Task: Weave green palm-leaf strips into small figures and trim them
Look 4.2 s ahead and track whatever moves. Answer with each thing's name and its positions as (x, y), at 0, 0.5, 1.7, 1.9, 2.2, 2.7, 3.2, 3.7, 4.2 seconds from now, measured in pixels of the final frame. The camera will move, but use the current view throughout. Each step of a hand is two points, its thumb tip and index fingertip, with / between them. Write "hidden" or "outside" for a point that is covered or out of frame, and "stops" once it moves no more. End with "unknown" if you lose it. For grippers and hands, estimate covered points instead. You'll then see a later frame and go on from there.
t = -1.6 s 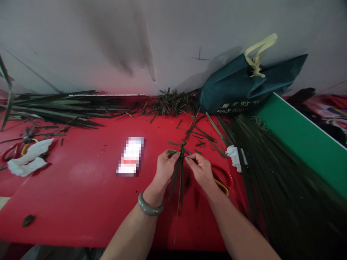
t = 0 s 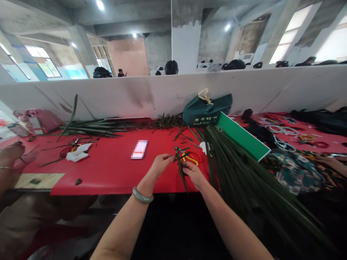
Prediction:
woven green palm-leaf figure: (179, 160) (181, 163) (170, 164) (169, 163) (165, 161) (158, 152) (159, 153) (156, 153) (164, 157)
scissors with red and yellow handles: (189, 157) (189, 157) (186, 161) (190, 160) (204, 166) (205, 193) (201, 198) (200, 199) (197, 194)
left hand: (174, 158)/(175, 157) (182, 172)/(185, 161) (169, 164)/(169, 165) (168, 164)/(168, 164) (165, 160)/(165, 161) (157, 151)/(156, 152) (157, 152)/(156, 153) (155, 153)/(155, 154) (163, 157)/(162, 159)
right hand: (182, 169)/(180, 166) (183, 170)/(181, 167) (189, 166)/(189, 159) (193, 165)/(193, 158) (198, 172)/(200, 163) (202, 199)/(201, 184) (198, 206)/(197, 187) (198, 207)/(195, 187) (194, 200)/(193, 182)

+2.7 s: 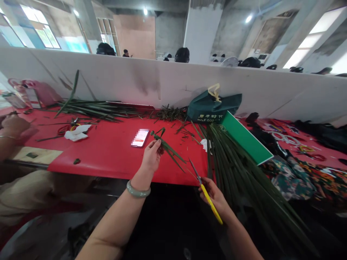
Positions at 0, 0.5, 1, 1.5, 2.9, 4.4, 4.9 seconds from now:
woven green palm-leaf figure: (162, 143) (162, 144) (160, 144) (167, 148) (176, 139) (176, 141) (174, 138)
scissors with red and yellow handles: (203, 188) (198, 192) (197, 193) (195, 188) (203, 168) (190, 162) (189, 162)
left hand: (161, 141)/(160, 143) (161, 142)/(160, 143) (159, 143)/(158, 144) (167, 148)/(165, 150) (176, 141)/(177, 142) (176, 146)/(175, 146) (173, 142)/(172, 142)
right hand: (199, 193)/(199, 179) (195, 199)/(195, 181) (194, 200)/(194, 181) (191, 193)/(192, 176) (204, 171)/(198, 161) (193, 164)/(192, 156) (192, 164)/(190, 156)

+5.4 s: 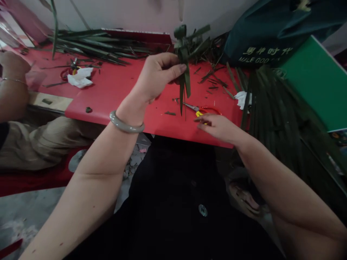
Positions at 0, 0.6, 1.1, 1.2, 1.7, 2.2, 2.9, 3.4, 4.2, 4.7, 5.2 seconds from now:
woven green palm-leaf figure: (184, 59) (176, 62) (178, 66) (180, 69) (182, 72) (180, 73) (180, 76) (189, 85) (189, 103) stops
left hand: (187, 67)/(186, 66) (176, 70)/(176, 69) (179, 76)/(179, 75) (180, 78)/(181, 76) (183, 80)/(184, 79) (183, 81)/(184, 80) (182, 84)/(183, 84) (188, 81)/(188, 86) unknown
right hand: (199, 127)/(194, 123) (176, 166)/(169, 164) (170, 161)/(164, 161) (175, 151)/(169, 149) (172, 173)/(170, 172) (180, 152)/(177, 153) (175, 166)/(172, 167) (192, 146)/(190, 148) (176, 159)/(180, 163) (172, 146)/(173, 149) (174, 148)/(174, 151)

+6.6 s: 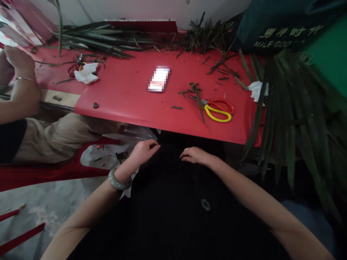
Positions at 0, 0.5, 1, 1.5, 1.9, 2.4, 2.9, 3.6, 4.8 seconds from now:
left hand: (159, 146)/(159, 147) (186, 72)/(192, 78) (184, 79)/(191, 83) (187, 81)/(192, 84) (189, 82)/(191, 85) (189, 83)/(190, 86) (189, 84)/(190, 87) (189, 85)/(189, 87) (188, 87)/(190, 86)
right hand: (183, 159)/(179, 160) (190, 151)/(187, 152) (197, 147)/(193, 140) (206, 152)/(203, 152) (215, 155)/(212, 154) (214, 147)/(212, 145) (194, 169)/(187, 170) (196, 155)/(193, 155) unknown

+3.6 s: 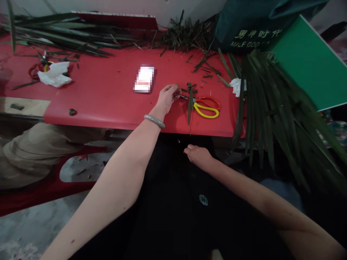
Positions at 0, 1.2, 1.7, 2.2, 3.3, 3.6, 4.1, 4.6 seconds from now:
woven green palm-leaf figure: (191, 97) (191, 97) (191, 97) (191, 97) (195, 90) (193, 75) (190, 63) (194, 60)
scissors with red and yellow handles: (200, 105) (200, 105) (200, 105) (200, 105) (200, 105) (196, 83) (197, 62) (197, 62)
left hand: (177, 84)/(177, 87) (176, 86)/(177, 86) (176, 86)/(177, 85) (176, 87)/(177, 86) (188, 78)/(187, 79) (195, 71)/(192, 71) (190, 61)/(187, 62) (193, 56)/(193, 59)

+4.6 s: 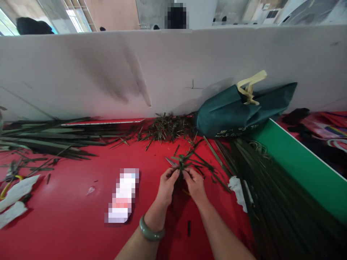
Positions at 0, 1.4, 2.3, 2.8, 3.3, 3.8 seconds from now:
left hand: (179, 172)/(180, 169) (177, 171)/(178, 168) (175, 169)/(176, 168) (176, 170)/(176, 167) (174, 169)/(173, 166) (175, 170)/(171, 170)
right hand: (184, 171)/(181, 173) (181, 172)/(183, 178) (179, 175)/(180, 180) (179, 175)/(180, 179) (179, 174)/(179, 179) (175, 180)/(176, 171)

